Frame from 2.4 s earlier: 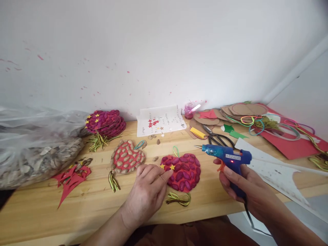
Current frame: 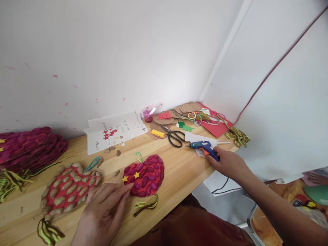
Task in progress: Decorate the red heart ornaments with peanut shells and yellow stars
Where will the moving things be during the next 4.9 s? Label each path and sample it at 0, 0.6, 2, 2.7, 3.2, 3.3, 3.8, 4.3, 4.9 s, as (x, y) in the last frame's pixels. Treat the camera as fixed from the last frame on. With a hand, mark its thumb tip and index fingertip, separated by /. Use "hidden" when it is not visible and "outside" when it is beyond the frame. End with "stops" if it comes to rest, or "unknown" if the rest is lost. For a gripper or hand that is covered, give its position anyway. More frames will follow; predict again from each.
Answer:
blue hot glue gun: (204, 146) (208, 145) (207, 139) stops
left hand: (127, 195)/(133, 187) (128, 195)/(134, 187) (160, 185)/(155, 190) (157, 201)/(151, 211) (158, 199)/(151, 209) (158, 199)/(150, 208) (157, 213)/(148, 222) (114, 215)/(106, 229) (112, 185)/(111, 197)
right hand: (209, 154)/(214, 157) (210, 152)/(217, 157) (161, 181)/(167, 185) (160, 200)/(164, 206) (155, 202)/(162, 204) (156, 202)/(162, 204) (154, 204)/(162, 204) (169, 166)/(169, 165) (173, 154)/(174, 159)

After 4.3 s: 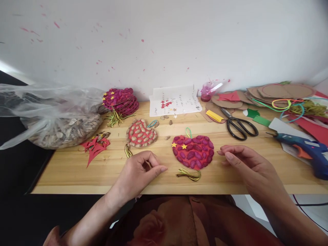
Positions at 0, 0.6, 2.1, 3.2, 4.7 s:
yellow paper strip: (214, 116) (214, 116) (191, 124) (185, 127) (187, 125)
left hand: (166, 166)/(158, 171) (169, 144)/(166, 152) (187, 131)/(180, 127) (178, 124)/(179, 124) (179, 123)/(180, 120)
right hand: (225, 154)/(224, 153) (236, 143)/(233, 150) (184, 122)/(187, 123) (184, 109)/(186, 109) (183, 122)/(185, 124)

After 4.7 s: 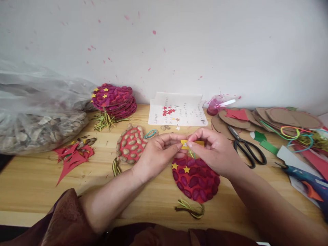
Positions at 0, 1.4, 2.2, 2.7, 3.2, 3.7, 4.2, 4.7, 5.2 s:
small white star template: (186, 144) (184, 147) (180, 140) (183, 141) (186, 143) (185, 144) stops
left hand: (187, 145)/(187, 139) (187, 149)/(186, 143) (183, 141)/(177, 134) (185, 148)/(182, 139) (182, 134)/(180, 142) (188, 143)/(184, 139) stops
right hand: (190, 142)/(192, 145) (189, 144)/(189, 146) (198, 128)/(195, 126) (184, 144)/(187, 147) (187, 141)/(192, 144) (186, 142)/(191, 145) (185, 143)/(191, 146) stops

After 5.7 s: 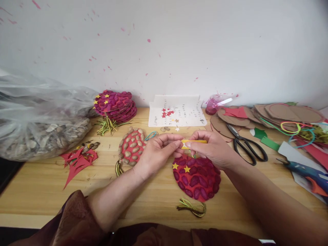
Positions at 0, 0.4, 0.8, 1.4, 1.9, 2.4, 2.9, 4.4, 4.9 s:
small white star template: (184, 144) (186, 145) (185, 151) (184, 153) (183, 147) (184, 150) (183, 151) stops
left hand: (184, 141)/(183, 139) (178, 135)/(182, 142) (186, 150)/(183, 149) (186, 151)/(182, 153) (186, 145)/(180, 148) (183, 145)/(181, 149) (183, 148)/(182, 152) (183, 153)/(180, 157) (183, 151)/(180, 156)
right hand: (185, 144)/(192, 145) (186, 145)/(193, 144) (185, 151)/(191, 149) (184, 150)/(189, 151) (183, 145)/(186, 147) (183, 147)/(188, 151) (183, 150)/(188, 153) (184, 154)/(190, 157) (183, 154)/(188, 158)

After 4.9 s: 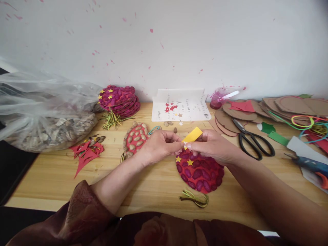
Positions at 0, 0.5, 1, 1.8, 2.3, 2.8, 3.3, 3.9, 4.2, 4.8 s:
yellow paper strip: (193, 136) (193, 136) (193, 137) (194, 135) (183, 119) (184, 104) (178, 101) (204, 124) (203, 125) (186, 94)
small white star template: (186, 146) (185, 146) (186, 147) (187, 146) (180, 129) (183, 116) (178, 113) (201, 134) (199, 135) (188, 106)
black scissors: (249, 137) (249, 137) (249, 137) (249, 137) (248, 137) (248, 138) (244, 130) (230, 127) (224, 129) (212, 139)
left hand: (186, 145)/(183, 149) (186, 145)/(186, 147) (187, 145)/(185, 149) (187, 144)/(183, 148) (182, 128)/(176, 132) (185, 113)/(178, 121) (179, 111)/(176, 120) (203, 134)/(197, 141) (201, 135)/(196, 141) (189, 107)/(185, 115)
right hand: (186, 148)/(191, 151) (187, 148)/(192, 153) (187, 149)/(192, 152) (187, 148)/(193, 152) (244, 131)/(250, 135) (248, 138)/(258, 141) (237, 132)/(246, 136) (200, 140)/(206, 142) (196, 140)/(204, 145) (197, 145)/(208, 154)

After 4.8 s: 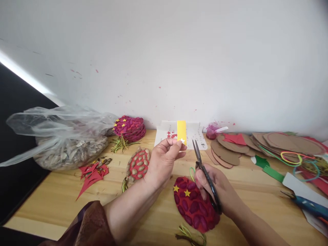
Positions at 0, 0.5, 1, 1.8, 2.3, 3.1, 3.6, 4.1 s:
yellow paper strip: (181, 132) (187, 128) (187, 130) (186, 132) stops
small white star template: (182, 141) (189, 138) (189, 140) stops
left hand: (183, 142)/(180, 147) (189, 138)/(187, 143) (188, 139)/(186, 145) stops

